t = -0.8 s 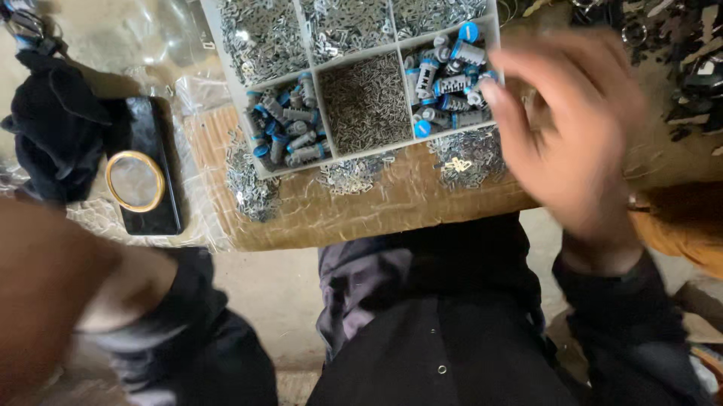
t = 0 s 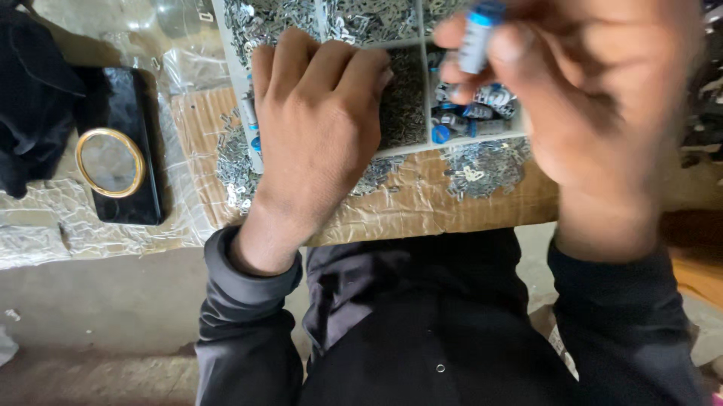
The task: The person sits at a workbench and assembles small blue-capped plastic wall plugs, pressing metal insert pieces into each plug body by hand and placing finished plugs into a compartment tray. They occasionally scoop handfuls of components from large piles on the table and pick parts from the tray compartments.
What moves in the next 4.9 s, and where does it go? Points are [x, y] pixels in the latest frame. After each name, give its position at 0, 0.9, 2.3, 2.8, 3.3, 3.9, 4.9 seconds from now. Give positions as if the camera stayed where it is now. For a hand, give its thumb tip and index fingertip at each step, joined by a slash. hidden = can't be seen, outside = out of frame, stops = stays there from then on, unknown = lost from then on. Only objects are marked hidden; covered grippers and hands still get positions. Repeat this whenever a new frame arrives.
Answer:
blue-capped grey plug: [478, 37] [446, 91] [443, 81] [436, 107] [427, 106] [433, 100] [435, 108]
left hand: [378, 71]/[375, 65] [414, 116]/[405, 99] [401, 102]/[386, 90] [406, 121]/[382, 101] [412, 112]/[386, 99] [417, 124]/[404, 105] [402, 121]/[391, 111]
right hand: [489, 41]/[476, 21] [449, 108]/[457, 71] [435, 113]/[454, 57] [438, 122]/[454, 72] [437, 121]/[451, 72] [440, 124]/[455, 78] [436, 131]/[454, 81]

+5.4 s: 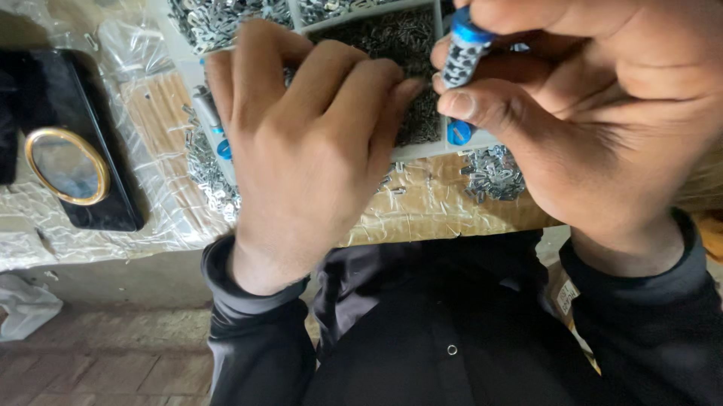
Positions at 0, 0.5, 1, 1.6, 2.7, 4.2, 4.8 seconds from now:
blue-capped grey plug: [464, 50] [456, 70] [449, 80] [415, 151] [498, 265] [446, 291] [406, 307]
left hand: [409, 83]/[382, 78] [420, 102]/[395, 94] [400, 107]/[379, 101] [398, 133]/[384, 131] [511, 77]/[545, 70] [310, 257]/[319, 241] [310, 222]/[257, 193]
right hand: [457, 102]/[483, 32] [471, 106]/[495, 41] [468, 100]/[485, 51] [420, 151]/[424, 135] [499, 280]/[521, 260] [445, 308]/[446, 272] [408, 319]/[408, 291]

